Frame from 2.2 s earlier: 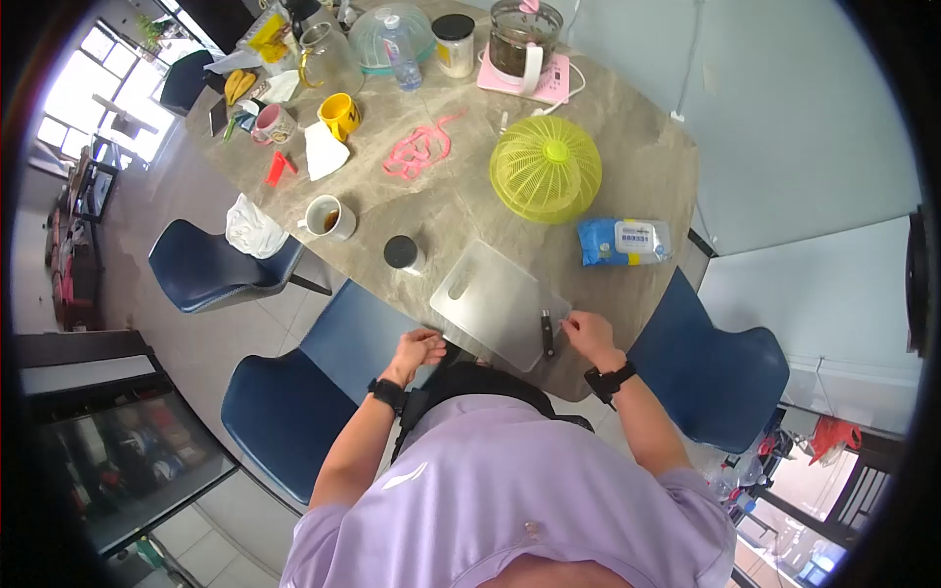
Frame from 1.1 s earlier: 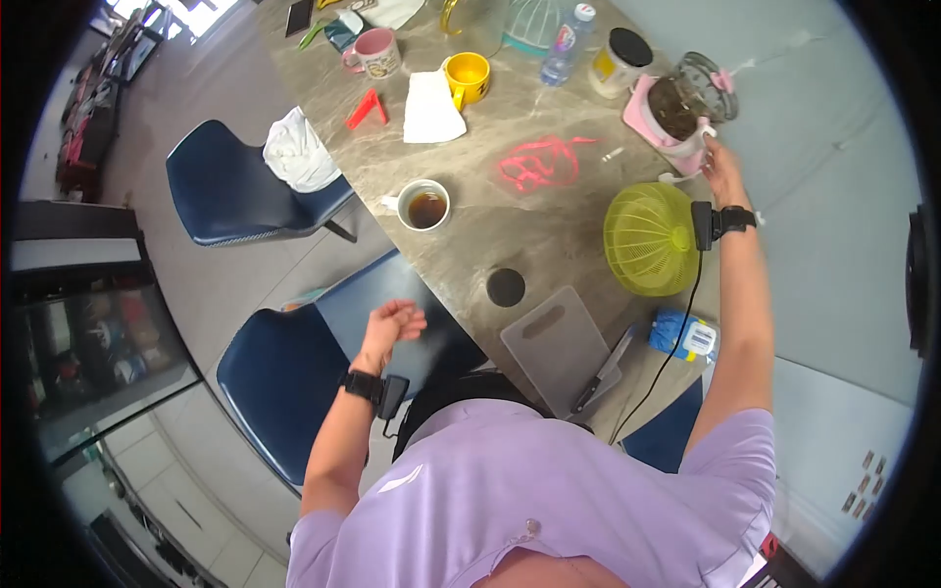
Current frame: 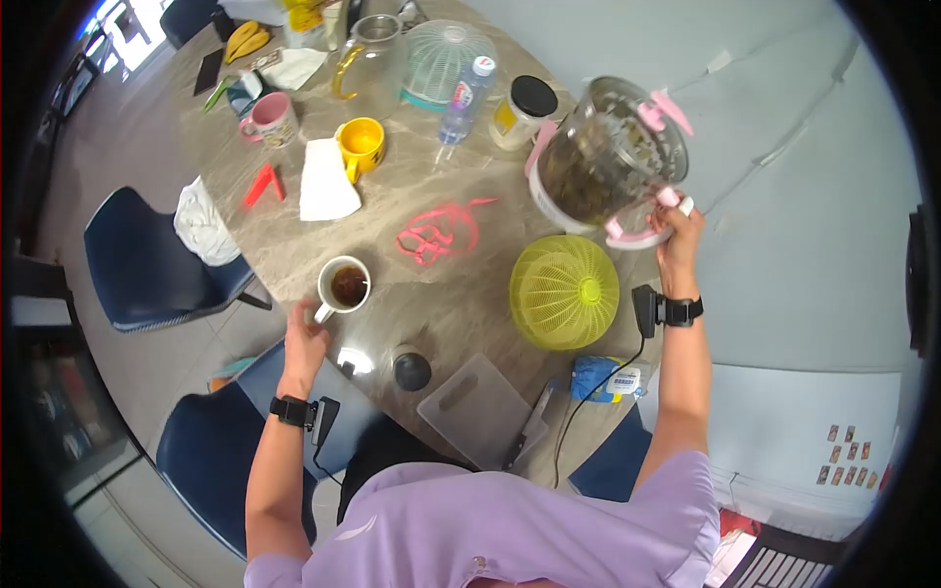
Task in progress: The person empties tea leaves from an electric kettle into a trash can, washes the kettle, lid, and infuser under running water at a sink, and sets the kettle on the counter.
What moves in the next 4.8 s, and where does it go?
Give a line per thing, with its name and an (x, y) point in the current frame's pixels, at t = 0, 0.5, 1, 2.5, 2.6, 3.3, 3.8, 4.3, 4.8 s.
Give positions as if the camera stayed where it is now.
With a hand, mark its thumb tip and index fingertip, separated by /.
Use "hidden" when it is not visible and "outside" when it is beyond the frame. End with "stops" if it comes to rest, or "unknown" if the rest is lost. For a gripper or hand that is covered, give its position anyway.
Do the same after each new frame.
glass kettle with pink and white handle: (606, 169) (448, 299) (414, 316) (373, 329) (374, 327) (363, 320) (365, 308) (357, 313) (354, 312)
glass lid with pink knob: (643, 125) (376, 297) (321, 343) (297, 360) (295, 360) (284, 360) (292, 347) (289, 350) (284, 354)
white mug: (346, 284) (340, 322) stops
left hand: (321, 329)/(311, 301) (365, 312)/(383, 265) (298, 346)/(332, 308) (276, 341)/(323, 327) (273, 343)/(321, 328) (267, 339)/(314, 333) (274, 331)/(321, 312) (272, 333)/(321, 314) (264, 340)/(314, 318)
right hand: (666, 211)/(660, 199) (516, 289)/(520, 287) (421, 299)/(450, 282) (332, 336)/(350, 291) (330, 333)/(344, 287) (307, 337)/(301, 276) (311, 325)/(295, 262) (302, 326)/(293, 273) (302, 326)/(278, 271)

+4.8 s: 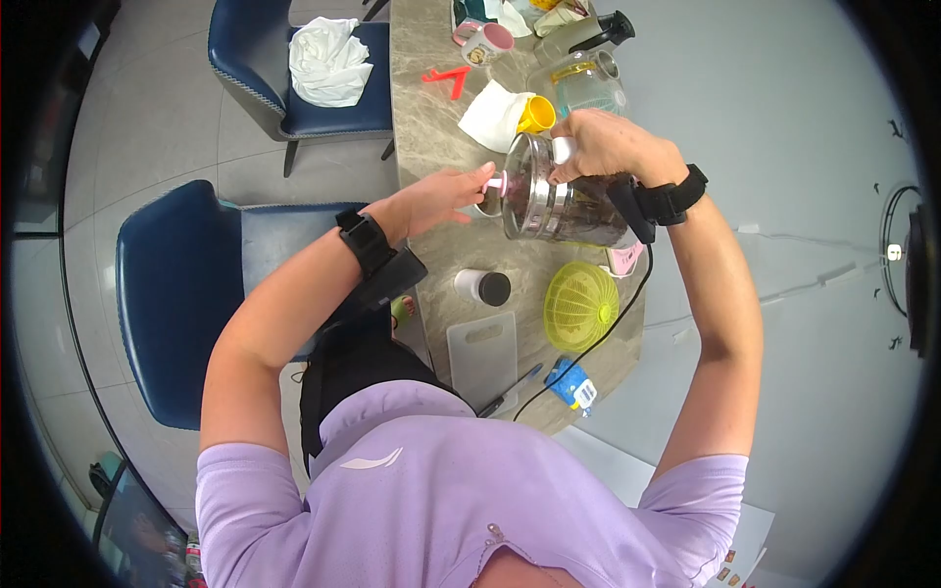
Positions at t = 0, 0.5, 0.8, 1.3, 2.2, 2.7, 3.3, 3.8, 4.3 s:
glass kettle with pink and white handle: (569, 200) (572, 198) (573, 196) (576, 196) (567, 195) (566, 201) (569, 214) (610, 254) (634, 336)
glass lid with pink knob: (515, 185) (518, 183) (519, 181) (520, 183) (512, 181) (513, 184) (521, 194) (582, 224) (642, 312)
left hand: (490, 164)/(483, 185) (494, 161)/(495, 180) (491, 162)/(496, 177) (489, 163)/(497, 181) (472, 154)/(494, 180) (476, 157)/(495, 181) (494, 168)/(500, 185) (572, 205)/(558, 202) (644, 312)/(649, 292)
right hand: (564, 180)/(554, 137) (574, 178)/(561, 138) (576, 178)/(562, 139) (574, 177)/(558, 137) (562, 175)/(546, 135) (561, 180)/(552, 148) (575, 198)/(574, 171) (627, 248)/(637, 238) (657, 354)/(663, 356)

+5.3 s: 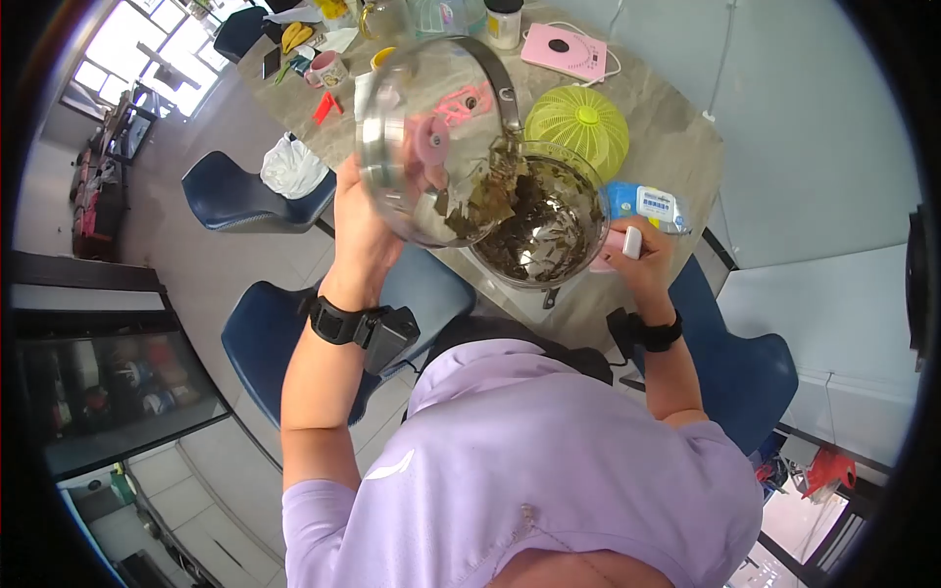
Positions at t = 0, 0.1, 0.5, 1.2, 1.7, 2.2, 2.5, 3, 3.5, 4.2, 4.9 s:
glass kettle with pink and white handle: (541, 218) (552, 225) (611, 255) (486, 359) (383, 345) (280, 352) (268, 393) (249, 396) (244, 436) (255, 444) (290, 459)
glass lid with pink knob: (437, 141) (442, 155) (473, 207) (316, 429) (344, 459) (330, 484) (330, 489) (324, 506) (326, 515) (296, 461) (259, 358)
left hand: (403, 139)/(428, 121) (420, 154)/(452, 140) (459, 208)/(479, 188) (310, 429)/(320, 400) (341, 459)/(339, 442) (323, 484)/(318, 472) (327, 490)/(319, 479) (321, 508)/(312, 500) (325, 517)/(320, 512) (295, 466)/(303, 471) (262, 362)/(269, 366)
right hand: (602, 249)/(609, 230) (615, 260)/(621, 239) (666, 296)/(672, 279) (562, 377)/(563, 354) (406, 317)/(400, 307) (292, 316)/(287, 311) (269, 367)/(263, 362) (241, 372)/(237, 381) (236, 426)/(237, 434) (254, 451)/(263, 457) (298, 454)/(306, 462)

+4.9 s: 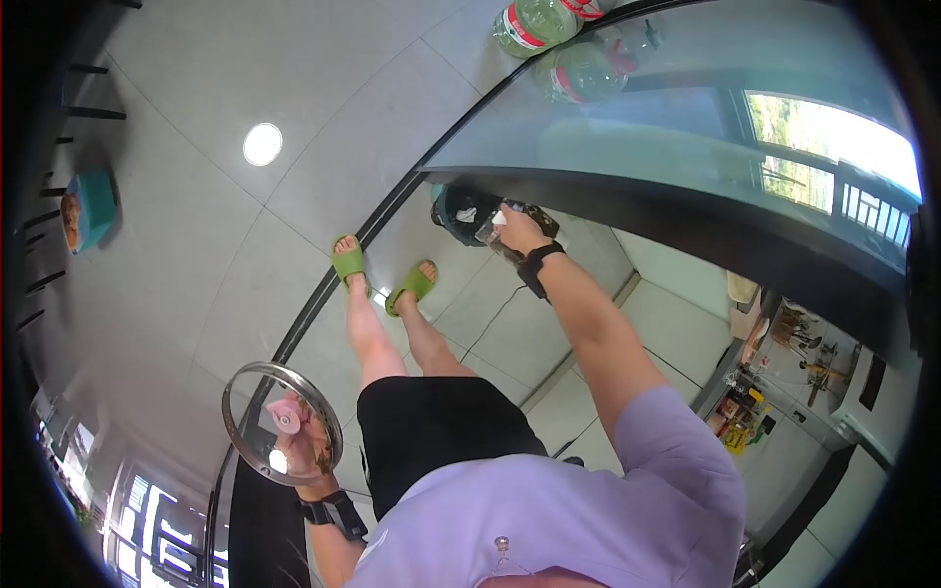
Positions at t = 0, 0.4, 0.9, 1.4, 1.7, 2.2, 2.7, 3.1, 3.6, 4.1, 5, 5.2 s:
glass kettle with pink and white handle: (520, 232) (504, 217) (499, 221) (501, 218) (504, 223) (520, 274) (554, 301) (565, 307) (608, 366) (634, 358) (618, 395) (614, 397)
glass lid with pink knob: (282, 422) (281, 431) (293, 430) (312, 422) (321, 403) (347, 361) (417, 270) (587, 242) (754, 334) (733, 314) (690, 342) (687, 342)
left hand: (285, 413)/(290, 394) (281, 395)/(284, 381) (290, 386)/(293, 372) (306, 371)/(322, 352) (320, 373)/(339, 350) (363, 389)/(392, 357) (429, 285)/(447, 274) (552, 216)/(552, 224) (719, 284)/(710, 280) (718, 296)/(714, 295) (680, 320)/(675, 321) (678, 320)/(671, 322)
right hand: (498, 227)/(505, 208) (473, 217)/(475, 199) (479, 218)/(472, 200) (474, 220)/(475, 205) (508, 249)/(507, 225) (548, 306)/(553, 290) (562, 338)/(573, 329) (555, 347)/(564, 342) (594, 390)/(592, 394) (625, 380)/(617, 384) (611, 397)/(601, 400) (606, 397)/(597, 403)

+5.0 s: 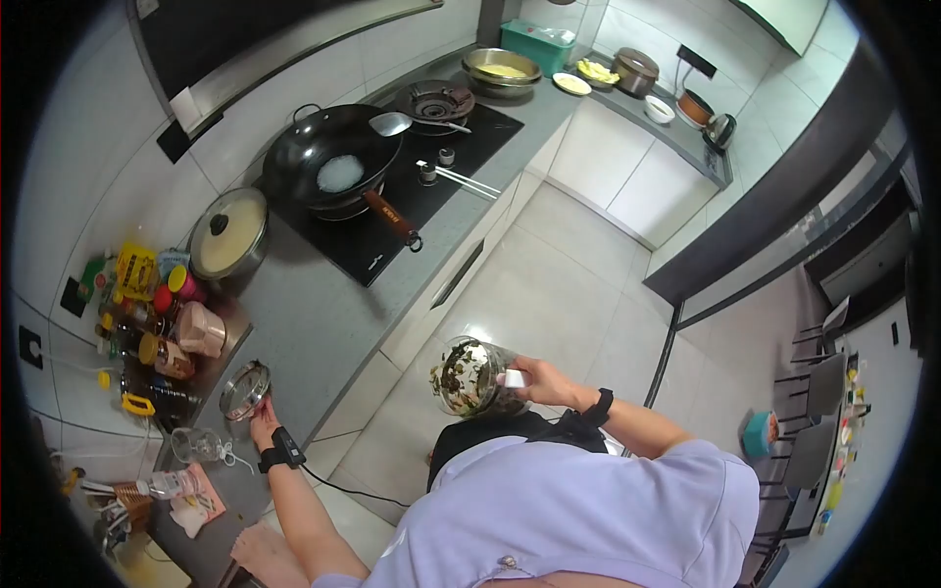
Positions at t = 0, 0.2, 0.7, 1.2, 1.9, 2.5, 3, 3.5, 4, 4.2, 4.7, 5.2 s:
glass kettle with pink and white handle: (473, 378) (478, 375) (475, 371) (459, 357) (437, 342) (562, 359) (628, 421) (646, 430) (666, 436) (675, 434) stops
glass lid with pink knob: (246, 390) (248, 388) (263, 393) (386, 303) stops
left hand: (254, 404)/(257, 398) (253, 399)/(260, 395) (261, 415)/(265, 408) (302, 452)/(301, 444) (454, 312)/(446, 311) (554, 374)/(536, 375) (621, 438)/(607, 439) (619, 421)/(596, 446) (618, 411)/(599, 422) (655, 428)/(646, 446) (692, 428)/(681, 444) (695, 413)/(685, 434)
right hand: (510, 389)/(510, 376) (513, 386)/(511, 371) (512, 380)/(500, 363) (498, 353)/(482, 341) (449, 292)/(437, 299) (525, 303)/(522, 317) (588, 405)/(596, 422) (608, 429)/(621, 439) (636, 426)/(647, 439) (645, 424)/(653, 439) (663, 418)/(667, 433) (662, 421)/(667, 436)

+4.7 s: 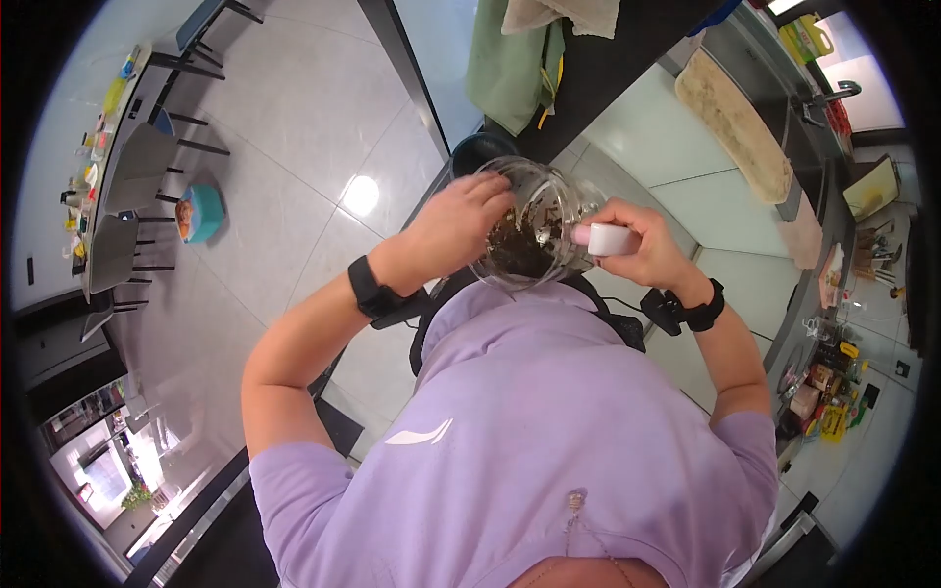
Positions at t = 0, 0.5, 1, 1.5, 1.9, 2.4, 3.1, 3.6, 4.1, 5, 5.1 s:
glass kettle with pink and white handle: (532, 223) (539, 216) (549, 209) (547, 210) (545, 206) (532, 210) (546, 219) (541, 222) (546, 219) (555, 194) (555, 193)
left hand: (486, 220)/(512, 198) (460, 242)/(488, 211) (475, 203)/(470, 197) (468, 200)/(477, 202) (475, 214)/(470, 211) (577, 232)/(585, 226) (545, 231)/(570, 219) (569, 260)/(580, 248) (590, 258)/(598, 250) (534, 242)/(549, 219) (540, 246)/(555, 217)
right hand: (600, 258)/(590, 231) (606, 254)/(594, 228) (619, 250)/(609, 222) (620, 260)/(609, 233) (618, 259)/(611, 230) (608, 252)/(599, 224) (610, 259)/(595, 232) (598, 262)/(582, 234) (600, 258)/(586, 232) (608, 235)/(603, 210) (603, 233)/(596, 208)

